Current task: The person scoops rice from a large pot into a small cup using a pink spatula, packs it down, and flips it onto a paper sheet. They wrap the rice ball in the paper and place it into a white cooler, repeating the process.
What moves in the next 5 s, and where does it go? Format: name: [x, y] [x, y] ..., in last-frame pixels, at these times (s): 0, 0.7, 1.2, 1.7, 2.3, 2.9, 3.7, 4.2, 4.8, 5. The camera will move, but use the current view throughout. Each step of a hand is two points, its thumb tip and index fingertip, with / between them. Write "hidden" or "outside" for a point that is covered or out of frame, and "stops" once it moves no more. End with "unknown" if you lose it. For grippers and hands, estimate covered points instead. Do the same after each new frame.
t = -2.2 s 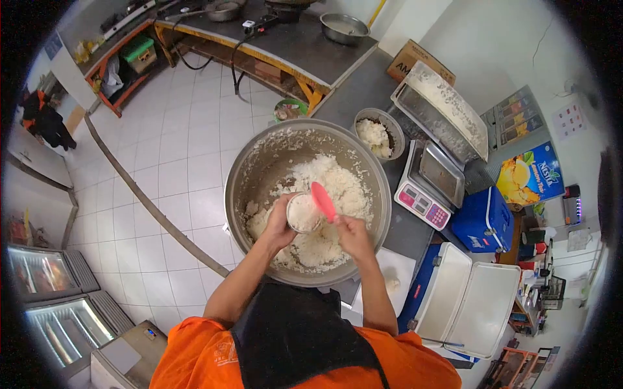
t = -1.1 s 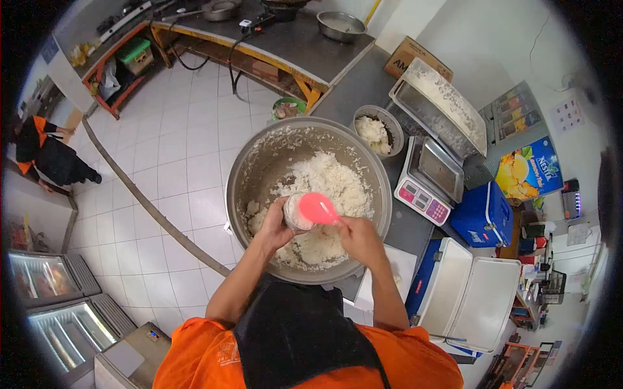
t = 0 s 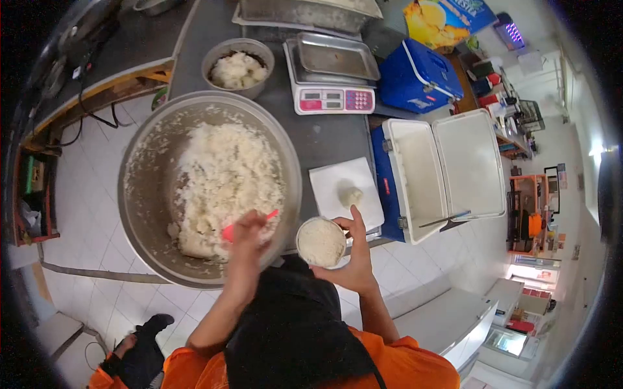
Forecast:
small white cup: [320, 242] [304, 207] stops
white paper wrapper: [343, 192] [343, 192] [351, 200] [357, 196] [353, 191] [349, 188] [356, 199] stops
left hand: [249, 223]/[264, 213] [437, 292]/[425, 253] [357, 230]/[349, 224] [350, 220]/[348, 218] [350, 199]/[352, 187] [358, 212]/[355, 200] [351, 213]/[350, 203] [337, 202]/[332, 191] [346, 213]/[343, 198] [347, 217]/[342, 199]
right hand: [314, 266]/[351, 206] [322, 225]/[330, 193] [369, 215]/[372, 211] [379, 211]/[377, 209] [366, 190]/[364, 188] [355, 179]/[354, 172] [368, 210]/[365, 202] [367, 196]/[366, 193] [361, 212]/[365, 190] [351, 210]/[359, 189]

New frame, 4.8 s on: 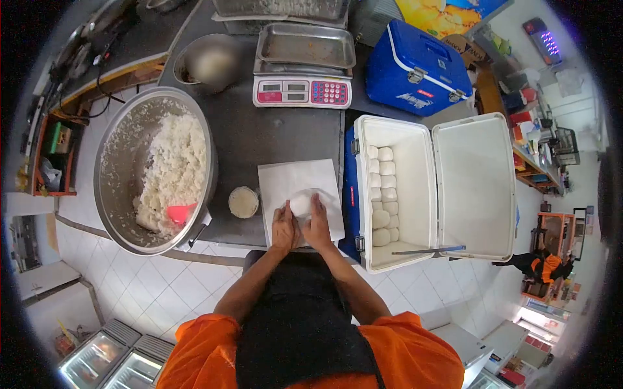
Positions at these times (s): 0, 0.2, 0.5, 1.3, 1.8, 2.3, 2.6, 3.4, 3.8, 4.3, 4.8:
small white cup: [243, 202] [243, 202] [243, 202] [243, 202] [243, 202] [243, 202] [243, 202] [284, 217] [309, 199] [238, 262] [165, 266]
white paper wrapper: [301, 205] [300, 203] [306, 202] [398, 193] [378, 206] [381, 204] [381, 204] [381, 204] [381, 204] hidden hidden
rice ball: [301, 205] [300, 203] [307, 202] [396, 194] [376, 206] [380, 205] hidden hidden hidden hidden hidden
left hand: [293, 218]/[288, 200] [295, 222]/[288, 201] [297, 216]/[302, 204] [399, 223]/[388, 214] [392, 233]/[386, 218] [399, 240]/[397, 229] [316, 249]/[313, 246] [273, 201]/[287, 199] [319, 211]/[319, 194] [233, 258]/[232, 254] [150, 268]/[162, 258]
right hand: [310, 219]/[316, 195] [297, 215]/[310, 193] [296, 213]/[314, 195] [396, 193]/[399, 181] [373, 210]/[371, 198] [388, 195]/[391, 200] [342, 192]/[349, 182] [295, 244]/[324, 207] [347, 270]/[380, 253] [336, 233]/[338, 228] [177, 205]/[179, 205]

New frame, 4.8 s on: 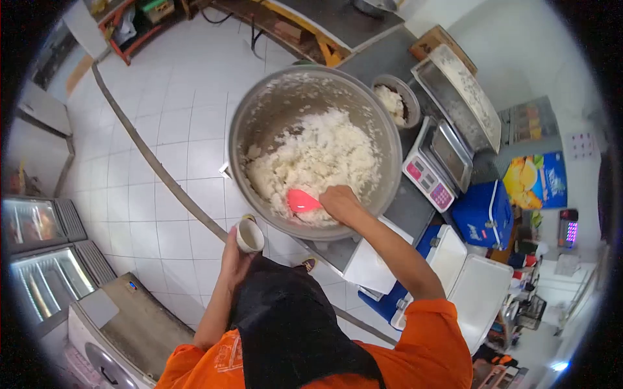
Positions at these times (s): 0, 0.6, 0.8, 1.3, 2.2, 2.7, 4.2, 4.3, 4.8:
pink rice spatula: [304, 201] [293, 176] [292, 189] [292, 200] [331, 142] [338, 157] [319, 160] [316, 166] [321, 165]
small white cup: [250, 235] [232, 195] [232, 194] [233, 194] [304, 142] [293, 138] [298, 155] [302, 161] [309, 168]
left hand: [235, 228]/[250, 225] [245, 191]/[230, 180] [244, 188]/[230, 178] [244, 190]/[235, 181] [293, 127]/[312, 124] [277, 126]/[299, 124] [290, 137]/[307, 137] [295, 142]/[313, 144] [305, 149]/[320, 156]
right hand: [330, 202]/[330, 203] [305, 179]/[307, 175] [304, 190]/[302, 186] [306, 198]/[300, 199] [350, 154]/[345, 155] [362, 160]/[360, 164] [336, 172]/[332, 169] [333, 175]/[330, 173] [341, 166]/[342, 173]

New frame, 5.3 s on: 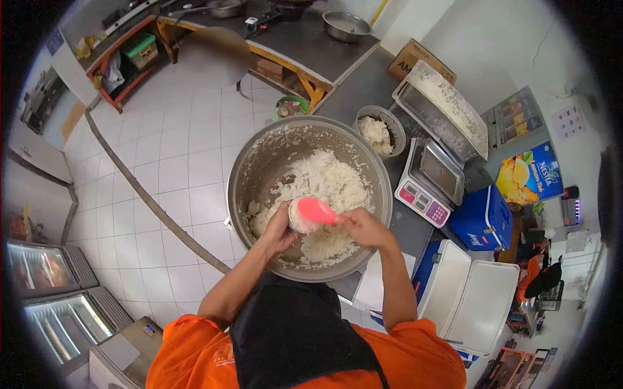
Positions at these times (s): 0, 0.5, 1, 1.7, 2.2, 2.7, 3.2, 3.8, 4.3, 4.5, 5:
pink rice spatula: [317, 211] [322, 233] [306, 234] stops
small white cup: [302, 218] [282, 208] [374, 294] [347, 262] stops
white paper wrapper: [374, 284] [374, 284] [374, 284] [434, 284] [438, 285] [443, 284] [446, 282] [440, 281] [445, 289] [438, 288] [436, 289]
left hand: [292, 199]/[308, 200] [266, 199]/[287, 193] [308, 241]/[315, 235] [371, 297]/[370, 290] [390, 307]/[386, 290] [384, 285]/[386, 281] [394, 284]/[399, 277] [393, 291]/[398, 281] [398, 294]/[405, 286] [381, 290]/[385, 281] [383, 273]/[386, 258]
right hand: [331, 222]/[330, 229] [304, 246]/[329, 202] [360, 305]/[403, 285] [400, 303]/[405, 300] [397, 298]/[398, 298] [404, 296]/[403, 293] [408, 271]/[408, 269] [403, 270]/[402, 263] [398, 293]/[400, 286] [401, 294]/[403, 286] [410, 276]/[411, 273]

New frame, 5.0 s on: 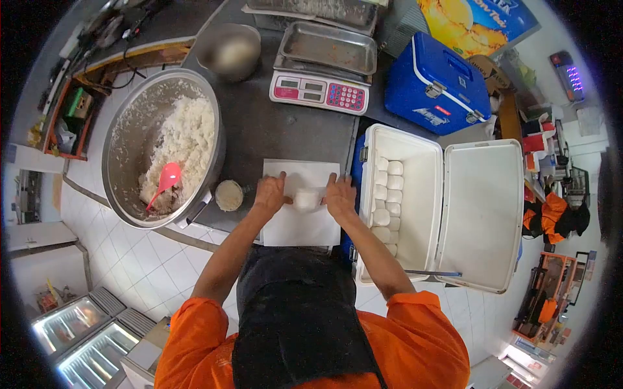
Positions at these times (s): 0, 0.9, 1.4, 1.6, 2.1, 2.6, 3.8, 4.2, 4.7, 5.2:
small white cup: [230, 195] [230, 195] [230, 195] [230, 195] [230, 195] [230, 195] [230, 201] [281, 219] [299, 202] [190, 264]
white paper wrapper: [307, 199] [301, 200] [325, 217] [356, 225] [404, 192] [382, 199] hidden hidden [385, 208] hidden
rice ball: [307, 199] [302, 201] [325, 217] [354, 225] [400, 192] [380, 200] hidden hidden hidden hidden
left hand: [287, 196]/[283, 176] [295, 221]/[291, 198] [312, 202]/[326, 210] [348, 216]/[354, 219] [405, 226]/[401, 220] [392, 236]/[390, 221] [213, 232]/[219, 230] [271, 201]/[287, 204] [308, 210]/[300, 190] [175, 258]/[189, 255]
right hand: [331, 190]/[333, 186] [288, 206]/[307, 192] [316, 230]/[338, 209] [349, 238]/[367, 217] [406, 194]/[411, 181] [383, 203]/[381, 191] [227, 217]/[242, 179] [283, 245]/[319, 215] [341, 277]/[367, 266] [194, 211]/[193, 204]

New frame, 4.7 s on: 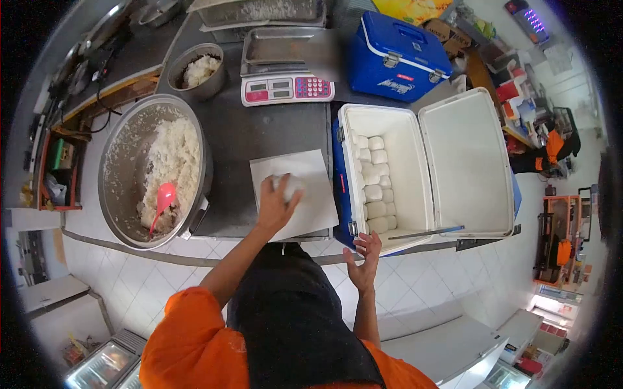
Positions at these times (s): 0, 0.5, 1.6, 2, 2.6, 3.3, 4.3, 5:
pink rice spatula: [165, 198] [165, 198] [169, 185] [163, 222] [185, 196] [156, 166] [193, 209] [137, 177]
small white cup: [290, 189] [201, 274] [124, 244] [115, 240] [99, 228] [112, 192] [105, 210] [140, 182]
left hand: [299, 193]/[288, 177] [186, 271]/[198, 266] [112, 240]/[117, 236] [111, 232]/[111, 229] [84, 232]/[92, 221] [101, 189]/[104, 181] [93, 208]/[96, 200] [129, 176]/[131, 169]
right hand: [346, 250]/[368, 233] [194, 211]/[193, 205] [153, 189]/[153, 182] [152, 212]/[148, 213] [168, 189]/[171, 194] [146, 171]/[143, 160] [174, 200]/[179, 206] [124, 188]/[124, 172]

